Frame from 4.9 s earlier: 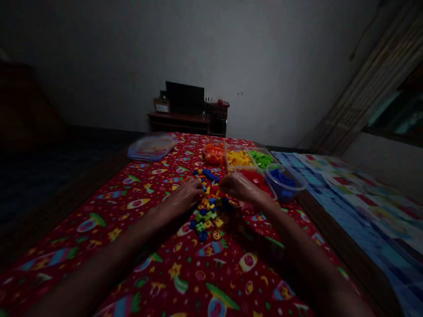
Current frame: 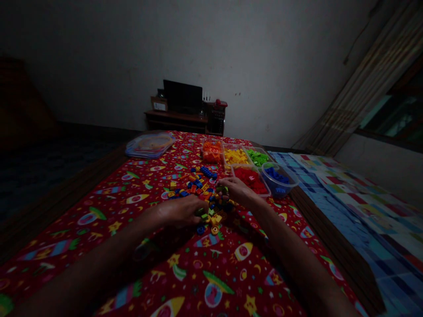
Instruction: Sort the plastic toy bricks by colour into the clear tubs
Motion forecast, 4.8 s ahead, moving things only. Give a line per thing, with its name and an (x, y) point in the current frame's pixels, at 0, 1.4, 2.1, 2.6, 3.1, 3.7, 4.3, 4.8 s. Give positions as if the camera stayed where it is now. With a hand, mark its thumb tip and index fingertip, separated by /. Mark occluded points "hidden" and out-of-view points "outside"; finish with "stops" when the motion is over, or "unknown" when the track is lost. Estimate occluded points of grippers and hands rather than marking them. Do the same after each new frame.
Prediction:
handful of green bricks: hidden (222, 193) hidden hidden (255, 155) (257, 155) hidden hidden
left hand: (196, 218)/(204, 216) (202, 219)/(206, 214) (202, 198)/(204, 188) (213, 194)/(213, 187) (200, 178)/(201, 178) (196, 177)/(200, 179) (212, 205)/(214, 206) (211, 204)/(206, 204)

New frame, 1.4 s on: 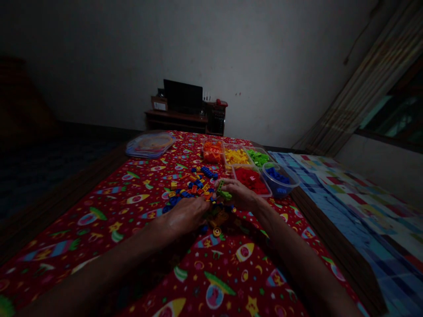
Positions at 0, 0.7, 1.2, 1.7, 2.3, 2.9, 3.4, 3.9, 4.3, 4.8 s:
handful of green bricks: (223, 193) hidden hidden (256, 155) (258, 155) hidden hidden hidden hidden hidden
few green bricks: hidden hidden hidden hidden hidden hidden hidden hidden (213, 189) (237, 172)
left hand: (203, 219)/(206, 214) (203, 198)/(205, 188) (214, 195)/(214, 187) (201, 178)/(202, 178) (197, 177)/(200, 179) (213, 205)/(215, 206) (212, 205)/(207, 204) (202, 189)/(201, 187) (209, 191)/(216, 177) (205, 183)/(207, 182)
right hand: (219, 190)/(217, 190) (213, 209)/(215, 212) (208, 186)/(208, 193) (251, 149)/(253, 153) (257, 139)/(255, 142) (228, 205)/(228, 209) (224, 207)/(221, 201) (226, 206)/(221, 202) (212, 188)/(211, 195) (244, 162)/(241, 167)

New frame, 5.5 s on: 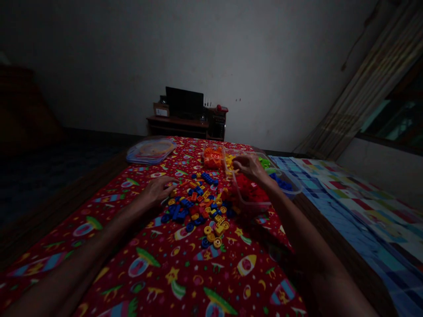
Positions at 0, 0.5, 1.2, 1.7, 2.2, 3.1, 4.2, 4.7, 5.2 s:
handful of yellow bricks: hidden hidden hidden hidden (211, 200) hidden (211, 194) (230, 176) (237, 161)
left hand: (178, 185)/(180, 185) (201, 204)/(205, 200) (209, 210)/(211, 211) (216, 223)/(213, 223) (208, 199)/(202, 205) (201, 211)/(205, 210) (211, 199)/(205, 200) (200, 184)/(199, 187) (194, 186)/(197, 188)
right hand: (236, 163)/(232, 165) (217, 198)/(211, 199) (224, 198)/(221, 198) (224, 195)/(221, 193) (211, 206)/(206, 198) (212, 219)/(206, 217) (208, 189)/(209, 197) (220, 179)/(223, 183) (234, 151)/(234, 152)

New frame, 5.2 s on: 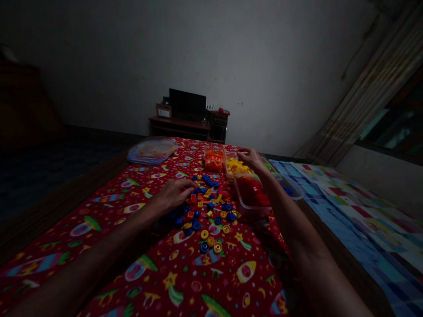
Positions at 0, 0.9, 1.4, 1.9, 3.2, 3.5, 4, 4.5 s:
pile of mixed toy bricks: (206, 213) (212, 199) (196, 208) stops
left hand: (196, 189)/(198, 190) (211, 212)/(217, 209) (188, 190)/(189, 189) (192, 195)/(195, 192) (196, 193)/(196, 192) (198, 189)/(198, 189) (200, 191)/(201, 190) (197, 193)/(201, 183)
right hand: (236, 154)/(235, 155) (228, 190)/(220, 187) (223, 187)/(217, 184) unknown

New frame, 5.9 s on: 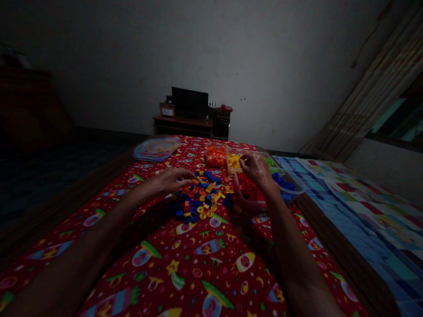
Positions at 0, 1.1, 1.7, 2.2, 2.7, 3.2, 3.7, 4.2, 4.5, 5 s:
long blue brick: (210, 176) (213, 159) (211, 171) (220, 159) (284, 179) hidden hidden hidden hidden hidden
left hand: (192, 182)/(194, 181) (178, 178)/(183, 176) (177, 183)/(183, 181) (177, 184)/(183, 182) (178, 184)/(183, 182) (177, 184)/(183, 182) (180, 181)/(185, 177) (199, 185)/(206, 182) (190, 188)/(195, 189) (196, 195)/(201, 192)
right hand: (240, 160)/(238, 163) (211, 167)/(211, 163) (213, 175)/(212, 173) (223, 164)/(223, 166) (282, 172)/(288, 176) (211, 164)/(211, 167) (199, 181)/(200, 182) (216, 180)/(213, 185) (210, 197)/(209, 194) (210, 190)/(211, 190)

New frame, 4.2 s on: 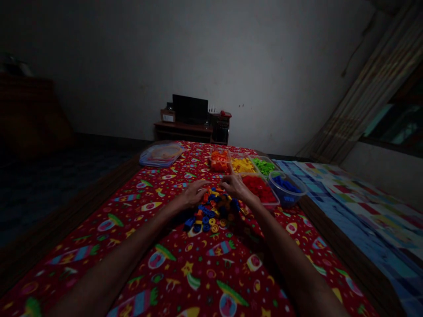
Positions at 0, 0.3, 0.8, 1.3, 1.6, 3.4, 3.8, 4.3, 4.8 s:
pile of mixed toy bricks: (210, 212) (210, 212) (210, 212) (210, 212) (210, 212) (210, 212) (210, 212) (210, 212) (237, 205)
handful of blue bricks: hidden hidden hidden hidden (223, 186) (225, 188) (279, 165) (287, 182) hidden
left hand: (207, 189)/(212, 186) (198, 191)/(202, 193) (203, 199)/(208, 196) (201, 192)/(202, 190) (209, 206)/(215, 206) (217, 183)/(220, 184) (203, 176)/(205, 174) (183, 216)/(184, 193) (217, 218)/(213, 189)
right hand: (223, 183)/(220, 189) (217, 199)/(216, 197) (217, 193)/(218, 193) (215, 200)/(213, 199) (217, 190)/(221, 191) (220, 177)/(219, 182) (271, 159)/(268, 162) (301, 150)/(291, 156) (254, 159)/(250, 167)

